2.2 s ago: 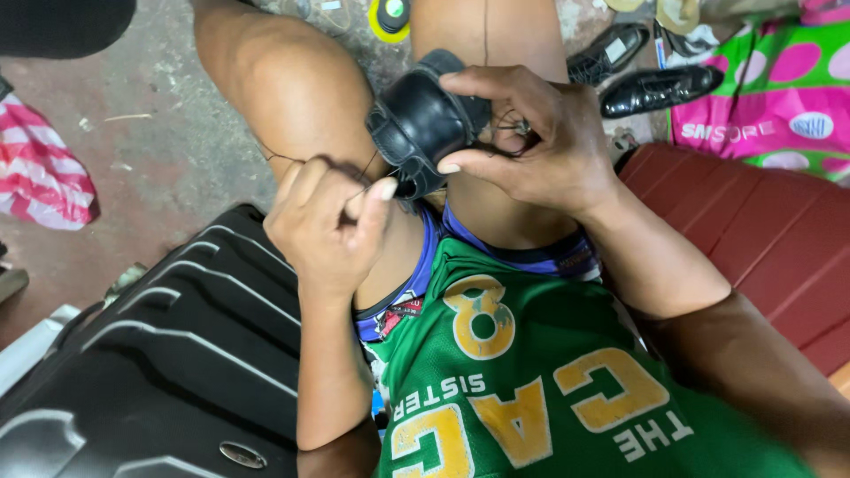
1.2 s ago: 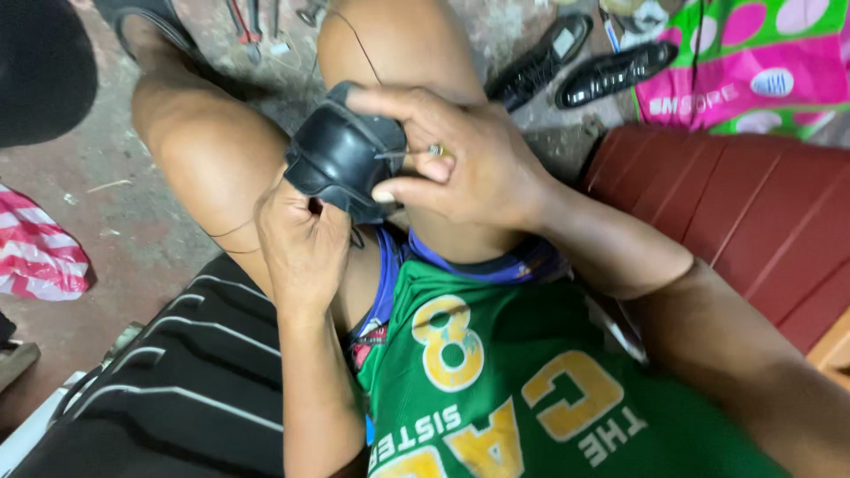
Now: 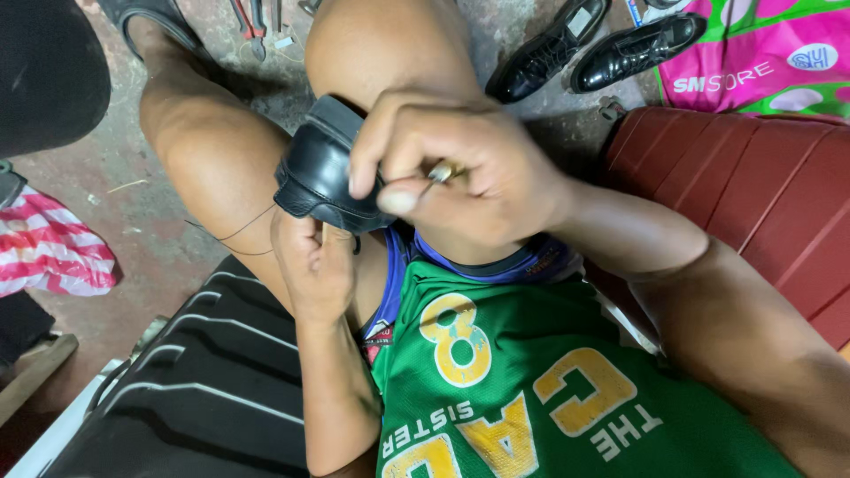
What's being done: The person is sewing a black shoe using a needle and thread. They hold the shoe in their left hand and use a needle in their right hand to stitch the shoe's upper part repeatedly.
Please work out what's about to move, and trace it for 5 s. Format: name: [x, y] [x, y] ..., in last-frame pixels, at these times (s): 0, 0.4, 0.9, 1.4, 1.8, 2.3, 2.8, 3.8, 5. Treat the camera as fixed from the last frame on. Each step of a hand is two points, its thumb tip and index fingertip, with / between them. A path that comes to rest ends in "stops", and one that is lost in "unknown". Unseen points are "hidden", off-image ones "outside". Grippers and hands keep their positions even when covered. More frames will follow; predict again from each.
black leather shoe: [329, 166] [329, 163] [326, 169] [330, 169] [328, 164] [332, 163] [328, 168] [329, 174] [359, 161]
brass-handled stitching needle: [441, 174] [386, 211] [535, 78] [526, 178] [387, 172] [383, 158] [370, 152] [374, 169] [457, 142]
black thread: [236, 234] [308, 192] [422, 126] [419, 141] [231, 241] [231, 241] [231, 241] [231, 241] [258, 246]
left hand: [346, 202]/[342, 182] [369, 195]/[365, 187] [331, 186]/[325, 159] [343, 189]/[337, 168] [348, 189]/[338, 171] [364, 190]/[348, 179] [360, 194]/[348, 190] [354, 195]/[346, 184] [358, 207]/[348, 197]
right hand: [392, 199]/[426, 195] [331, 197]/[346, 187] [578, 56]/[552, 76] [486, 157]/[461, 144] [429, 182]/[382, 157] [427, 195]/[395, 148] [429, 206]/[376, 172] [394, 162]/[402, 156] [445, 153]/[446, 144]

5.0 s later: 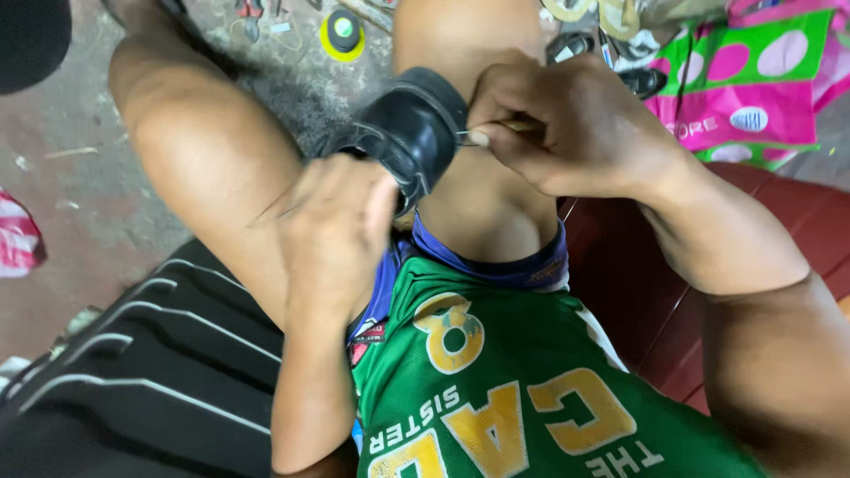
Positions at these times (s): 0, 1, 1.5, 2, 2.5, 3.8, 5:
black leather shoe: [398, 135] [423, 128] [383, 144] [366, 135] [369, 135] [354, 142] [351, 139]
brass-handled stitching needle: [502, 127] [540, 119] [484, 136] [460, 138] [437, 140] [413, 158] [407, 149]
black thread: [272, 215] [381, 165] [359, 175] hidden hidden [486, 117] hidden
left hand: [387, 185]/[379, 173] [370, 178]/[373, 181] [379, 188]/[386, 164] [396, 169]/[389, 159] [396, 168]/[381, 199] [374, 170]/[364, 152] [383, 168]/[380, 169]
right hand: [488, 137]/[491, 128] [507, 124]/[514, 120] [464, 151]/[467, 138] [458, 161]/[449, 137] [430, 162]/[471, 138] [462, 177]/[426, 148] [424, 157]/[429, 137]

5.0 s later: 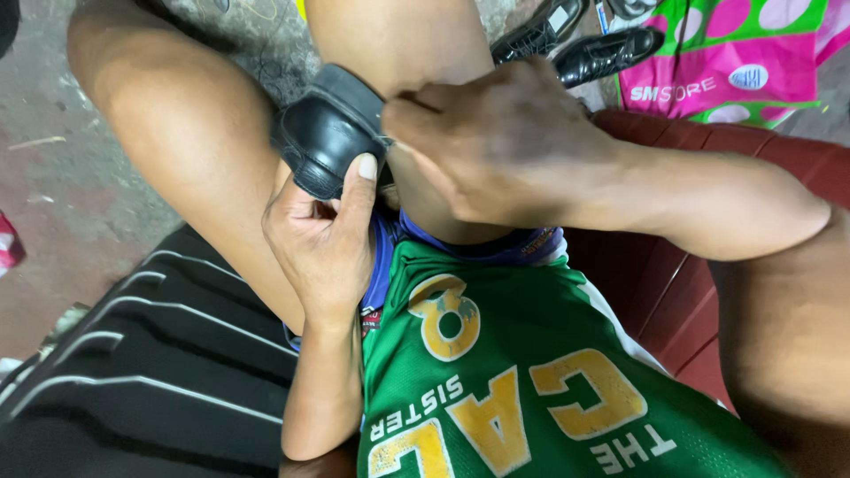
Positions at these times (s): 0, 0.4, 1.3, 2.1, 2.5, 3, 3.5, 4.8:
black leather shoe: [331, 133] [361, 129] [374, 135] [334, 168] [345, 149] [346, 154] [341, 154] [352, 135]
brass-handled stitching needle: [390, 142] [472, 120] [503, 116] hidden hidden [448, 123] [474, 148] [370, 196]
black thread: hidden [267, 198] [328, 214] hidden hidden [419, 166] [432, 156] [388, 198]
left hand: [367, 163]/[364, 164] [207, 245]/[221, 237] [310, 220]/[298, 219] [342, 186]/[344, 198] [356, 181]/[354, 207] [350, 176]/[357, 187] [370, 214]/[340, 199] [432, 193]/[334, 114]
right hand: [410, 150]/[413, 129] [456, 130]/[465, 115] [472, 127]/[476, 115] [410, 181]/[423, 155] [435, 163]/[422, 139] [426, 163]/[491, 111] [446, 179]/[502, 141] [402, 186]/[398, 159]

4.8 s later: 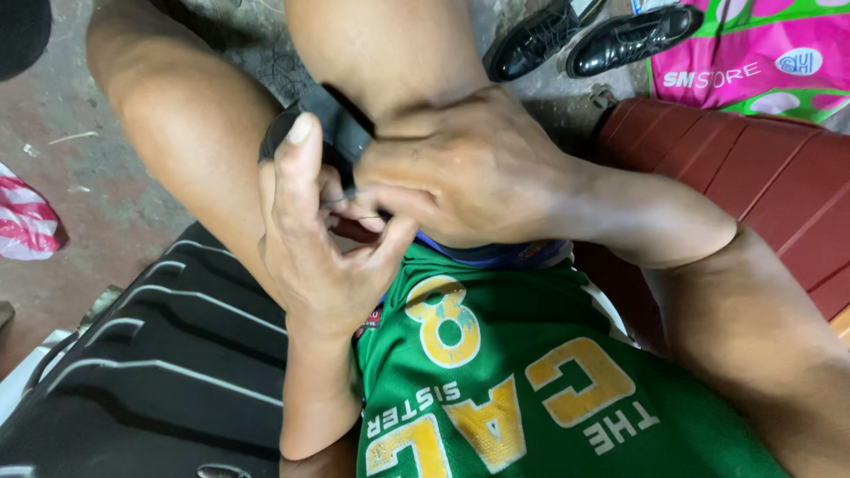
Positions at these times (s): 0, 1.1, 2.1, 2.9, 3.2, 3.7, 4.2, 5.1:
black leather shoe: [323, 139] [329, 146] [355, 136] [387, 133] [349, 145] [375, 128] [356, 142] [341, 171]
brass-handled stitching needle: [348, 198] [389, 160] [459, 144] [498, 148] [444, 152] [507, 124] [468, 160] [423, 110]
black thread: [356, 202] hidden hidden hidden hidden hidden hidden [458, 203]
left hand: [413, 193]/[299, 121] [332, 190]/[317, 165] [353, 178]/[348, 169] [384, 176]/[371, 177] [349, 167]/[342, 166] [332, 196]/[335, 175] [364, 175]/[346, 156] [399, 214]/[391, 197]
right hand: [380, 187]/[374, 160] [371, 190]/[330, 108] [403, 186]/[388, 101] [440, 178]/[440, 99] [395, 187]/[374, 108] [447, 165]/[448, 82] [416, 191]/[408, 109] [384, 137]/[394, 117]

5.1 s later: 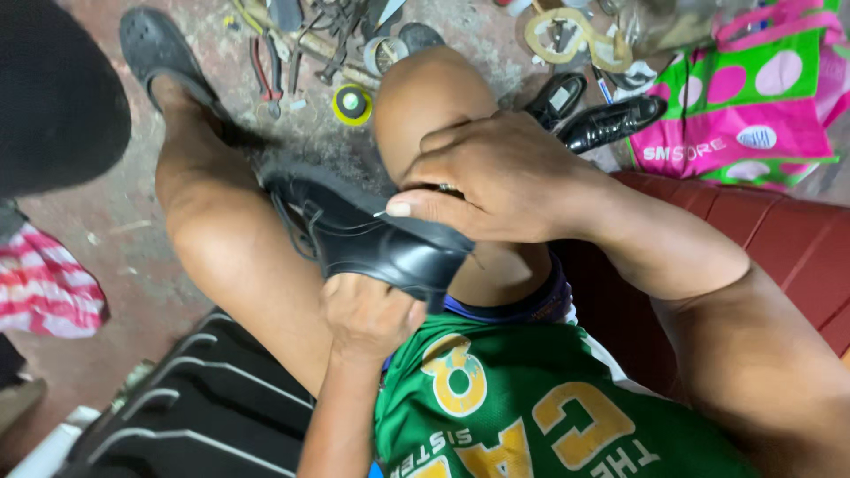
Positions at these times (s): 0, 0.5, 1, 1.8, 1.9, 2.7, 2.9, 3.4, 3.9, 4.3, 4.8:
black leather shoe: [372, 239] [371, 232] [369, 235] [366, 253] [367, 249] [370, 241] [368, 242] [371, 242] [368, 240] [355, 219] [362, 213]
brass-handled stitching needle: [438, 191] [515, 163] [428, 220] [420, 227] [425, 228] [481, 199] [456, 224] [520, 204] [503, 186] [507, 199] [523, 196]
black thread: [475, 259] [475, 259] [475, 259] hidden hidden hidden hidden [471, 237] [489, 243] [449, 224] [456, 224]
left hand: [421, 273]/[414, 259] [416, 268]/[416, 255] [413, 278]/[412, 273] [411, 287]/[403, 263] [411, 289]/[408, 274] [400, 283]/[397, 274] [403, 282]/[400, 271] [419, 294]/[390, 259] [398, 274]/[386, 256] [371, 242]/[365, 249] [380, 248]/[371, 211]
right hand: [408, 214]/[415, 196] [478, 166]/[459, 162] [433, 219]/[413, 212] [432, 224]/[405, 209] [439, 227]/[413, 215] [474, 220]/[459, 208] [468, 229]/[442, 218] [489, 228]/[481, 216] [499, 218]/[497, 228] [496, 220]/[474, 202] [487, 220]/[501, 225]

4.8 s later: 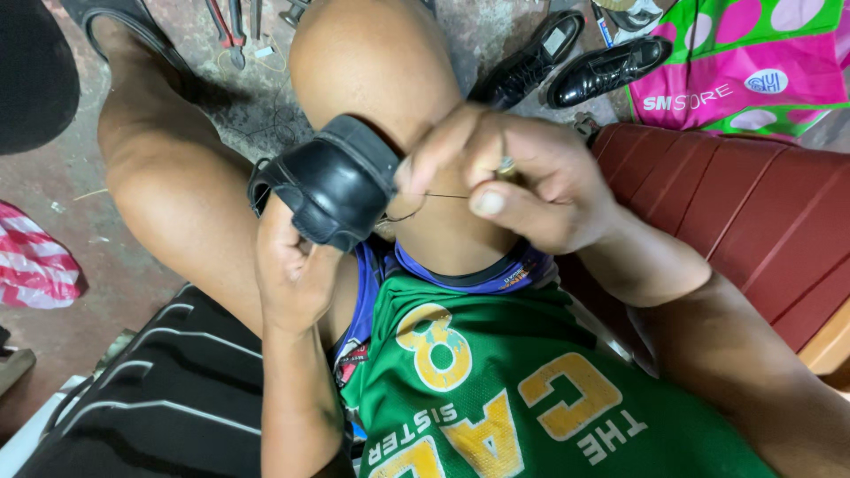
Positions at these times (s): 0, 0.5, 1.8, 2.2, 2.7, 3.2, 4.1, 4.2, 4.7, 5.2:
black leather shoe: [328, 182] [315, 183] [313, 170] [308, 173] [313, 178] [314, 183] [325, 178] [330, 179] [344, 171] [323, 180]
brass-handled stitching needle: [506, 165] [343, 221] [368, 170] [366, 165] [363, 157] [362, 183] [432, 150] [440, 149] [460, 141] [385, 175]
black thread: [428, 198] hidden [380, 146] [380, 146] [380, 146] [380, 146] [258, 248] [195, 282] [335, 213] [293, 185]
left hand: [350, 222]/[338, 180] [368, 215]/[362, 207] [338, 197]/[326, 180] [346, 201]/[333, 193] [341, 205]/[327, 198] [338, 208]/[321, 188] [228, 249]/[241, 247] [168, 278]/[179, 272] [329, 222]/[330, 219] [308, 202]/[325, 216]
right hand: [463, 194]/[481, 199] [338, 219]/[357, 198] [420, 187]/[371, 159] [419, 207]/[392, 161] [417, 184]/[374, 165] [398, 173]/[393, 177] [422, 161]/[427, 152] [432, 161]/[438, 152] [440, 159]/[447, 150] [399, 180]/[402, 167]

